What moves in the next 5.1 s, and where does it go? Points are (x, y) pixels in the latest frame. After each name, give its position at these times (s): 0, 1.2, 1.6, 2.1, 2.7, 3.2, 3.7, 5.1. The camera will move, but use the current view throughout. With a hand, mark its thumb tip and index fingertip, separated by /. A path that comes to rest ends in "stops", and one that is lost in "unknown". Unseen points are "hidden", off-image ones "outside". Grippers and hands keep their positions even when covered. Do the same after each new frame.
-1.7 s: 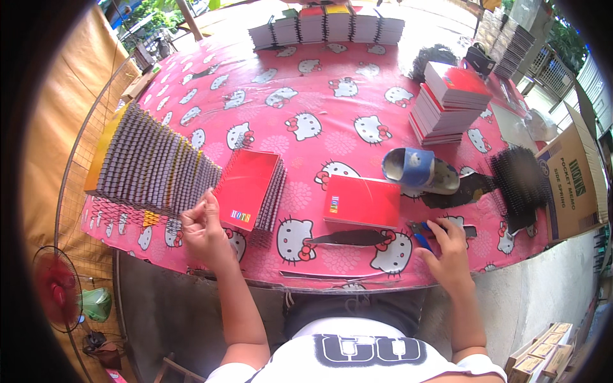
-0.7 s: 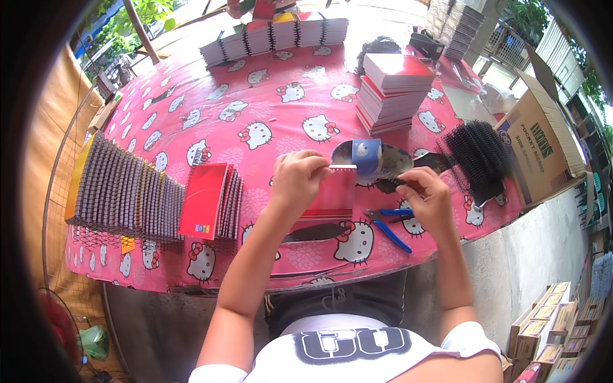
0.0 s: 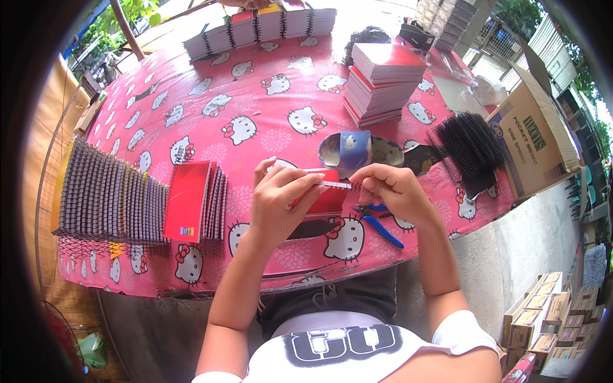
blue slide sandal: (360, 152) (365, 165) (358, 156) (317, 140) (376, 154) stops
blue-handled cutting pliers: (377, 219) (377, 219) (377, 219) (377, 219) (377, 219) (338, 241) (391, 215) (391, 215)
red notebook: (316, 191) (315, 191) (314, 191) (310, 188) (294, 177) (302, 193) (291, 201) (183, 196)
red notebook: hidden hidden hidden hidden hidden (331, 194) (331, 194) (312, 191)
black spiral coil: (354, 186) (347, 193) (338, 189) (318, 179) (316, 162) (320, 187) (303, 199) hidden
left hand: (321, 188)/(317, 180) (322, 195)/(309, 181) (306, 187)/(289, 164) (274, 182)/(268, 161) (303, 207)/(294, 202) (318, 218)/(310, 215) (299, 224)/(286, 209) (313, 174)/(306, 165)
right hand: (361, 186)/(360, 183) (376, 172)/(370, 152) (368, 159)/(364, 149) (339, 156)/(334, 139) (377, 212)/(388, 182) (335, 247)/(337, 223) (357, 220)/(357, 188) (439, 145)/(444, 140)

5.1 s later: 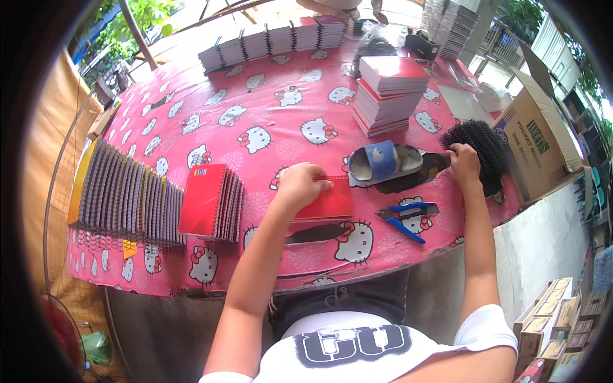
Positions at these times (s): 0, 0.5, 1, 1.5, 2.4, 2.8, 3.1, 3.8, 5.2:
blue slide sandal: (385, 163) (385, 163) (385, 163) (385, 163) (368, 166) (338, 164) (345, 154) (382, 152) (379, 153)
blue-handled cutting pliers: (400, 217) (400, 217) (400, 217) (400, 217) (400, 217) (400, 217) (400, 217) (400, 217) (352, 244)
red notebook: (324, 198) (324, 200) (328, 202) (325, 205) (334, 203) (326, 203) (327, 202) (323, 202) (311, 205)
black spiral coil: hidden (366, 186) (369, 198) (344, 199) (360, 201) (336, 198) (335, 193) (333, 191) (329, 209)
left hand: (325, 182)/(318, 173) (334, 196)/(329, 187) (337, 202)/(332, 194) (333, 206)/(328, 191) (336, 204)/(327, 182) (296, 197)/(289, 179) (294, 197)/(289, 179) (302, 199)/(294, 183) (329, 229)/(316, 236)
right hand: (445, 152)/(450, 147) (370, 195)/(365, 182) (361, 203)/(356, 188) (348, 199)/(352, 187) (379, 178)/(381, 161) (359, 176)/(358, 161) (367, 167)/(363, 152) (401, 171)/(407, 144) (349, 259)/(354, 233)

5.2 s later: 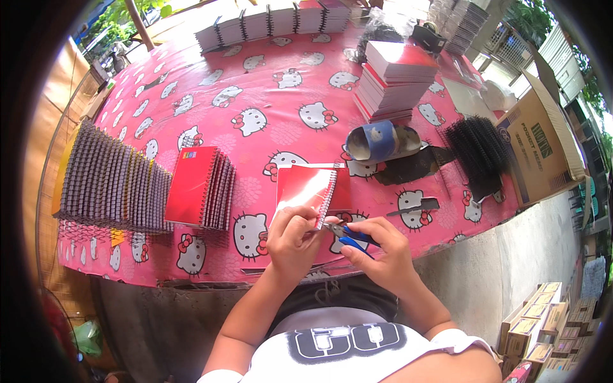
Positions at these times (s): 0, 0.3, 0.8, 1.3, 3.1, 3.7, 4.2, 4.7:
blue slide sandal: (382, 142) (382, 142) (382, 142) (382, 142) (382, 142) (384, 142) (425, 153) (352, 147)
blue-handled cutting pliers: (349, 236) (348, 242) (408, 196) (399, 211) stops
red notebook: (306, 192) (308, 193) (213, 172) (188, 186) stops
red notebook: (342, 189) (342, 189) (342, 189) (342, 189) (331, 191) (330, 192) (328, 191) (317, 186)
black spiral coil: (327, 198) (327, 198) (179, 144) hidden hidden hidden hidden hidden
black spiral coil: hidden hidden hidden hidden (361, 183) (369, 193) (360, 191) (335, 176)
left hand: (326, 219)/(311, 226) (330, 220)/(314, 225) (165, 194)/(169, 227) (161, 198)/(157, 200) (329, 186)/(326, 173) (330, 190)/(326, 176) (331, 188)/(319, 169) (296, 171)/(286, 149)
right hand: (346, 252)/(352, 225) (342, 253)/(345, 231) (395, 210)/(404, 192) (429, 162)/(440, 155) (352, 187)/(357, 174) (396, 153)/(405, 129) (388, 175)/(386, 154) (366, 155)/(361, 141)

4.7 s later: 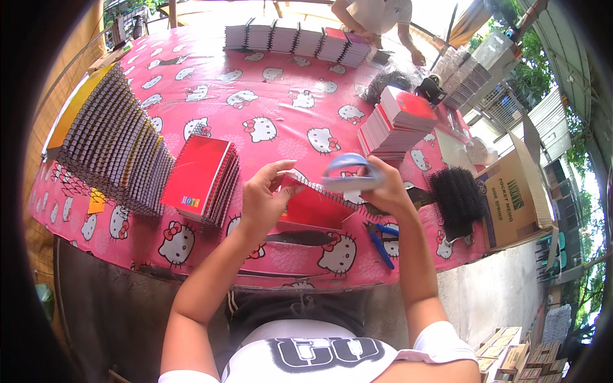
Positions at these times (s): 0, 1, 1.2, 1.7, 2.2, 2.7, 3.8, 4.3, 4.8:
blue slide sandal: (351, 175) (391, 186) stops
blue-handled cutting pliers: (380, 238) (360, 254) (341, 245) (384, 236) stops
red notebook: (317, 203) (307, 203) (311, 203) (298, 203) (198, 175) (195, 169) stops
black spiral coil: (333, 197) (322, 207) (326, 204) (313, 204) hidden hidden hidden hidden hidden
left hand: (298, 186)/(295, 163) (318, 228)/(312, 222) (316, 228)/(314, 221) (304, 224)/(301, 212) (148, 192)/(157, 176) (203, 214)/(195, 190) (330, 204)/(326, 194) (330, 208)/(325, 201) (332, 208)/(331, 200)
right hand: (362, 185)/(361, 171) (355, 259)/(366, 235) (334, 257)/(345, 233) (357, 241)/(366, 215) (213, 155)/(229, 134) (392, 162)/(404, 154) (362, 210)/(364, 198) (362, 206)/(364, 197) (358, 210)/(355, 202)

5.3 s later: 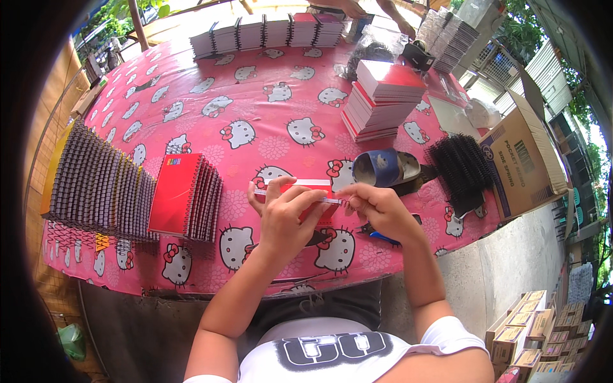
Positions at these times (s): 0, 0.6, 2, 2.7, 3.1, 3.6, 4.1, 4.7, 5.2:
blue slide sandal: (386, 169) (386, 169) (320, 161) (388, 170) stops
blue-handled cutting pliers: (378, 234) (378, 234) (378, 234) (372, 226) (314, 263) (390, 223) stops
red notebook: (308, 208) (310, 211) (307, 199) (288, 199) (285, 204) (171, 195) stops
red notebook: hidden hidden hidden (311, 204) (311, 204) (311, 204) (294, 212) (284, 208) (297, 207)
black spiral coil: (345, 202) (344, 211) (319, 195) (296, 196) (299, 200) hidden hidden hidden hidden
left hand: (325, 205)/(322, 197) (321, 213)/(315, 202) (282, 192)/(280, 174) (298, 223)/(282, 223) (292, 231)/(289, 230) (148, 213)/(148, 223) (286, 230)/(254, 192) (298, 195)/(304, 182) (307, 198)/(301, 189)
right hand: (348, 207)/(344, 197) (366, 195)/(370, 183) (346, 171)/(343, 149) (364, 240)/(373, 215) (319, 247)/(305, 245) (349, 214)/(357, 191) (297, 207)/(299, 181) (426, 160)/(435, 153) (419, 171)/(424, 162)

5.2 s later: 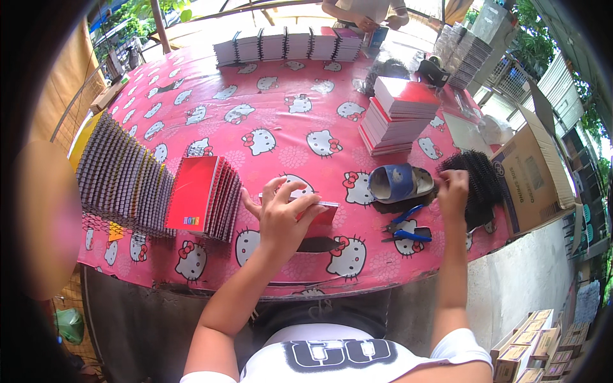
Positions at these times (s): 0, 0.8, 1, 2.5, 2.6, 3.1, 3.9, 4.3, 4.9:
blue slide sandal: (401, 183) (401, 183) (401, 183) (407, 202) (369, 186) (362, 178) (374, 186) stops
red notebook: (311, 213) (303, 212) (302, 211) (316, 222) (315, 220) (307, 218) (296, 224) (242, 242) (208, 257)
black spiral coil: (441, 183) (339, 209) (339, 209) (354, 223) (352, 217) (340, 210) (338, 215) (294, 230) (278, 238)
left hand: (320, 206)/(315, 197) (321, 212)/(315, 206) (319, 212)/(314, 204) (327, 221)/(319, 206) (323, 219)/(316, 203) (290, 206)/(287, 187) (314, 222)/(316, 206) (273, 239)/(276, 226) (254, 249)/(255, 235)
right hand: (428, 184)/(433, 176) (341, 216)/(336, 205) (338, 214)/(337, 208) (374, 210)/(370, 189) (367, 203)/(366, 187) (352, 196)/(349, 179) (332, 222)/(334, 194) (294, 243)/(315, 227) (261, 249)/(258, 231)

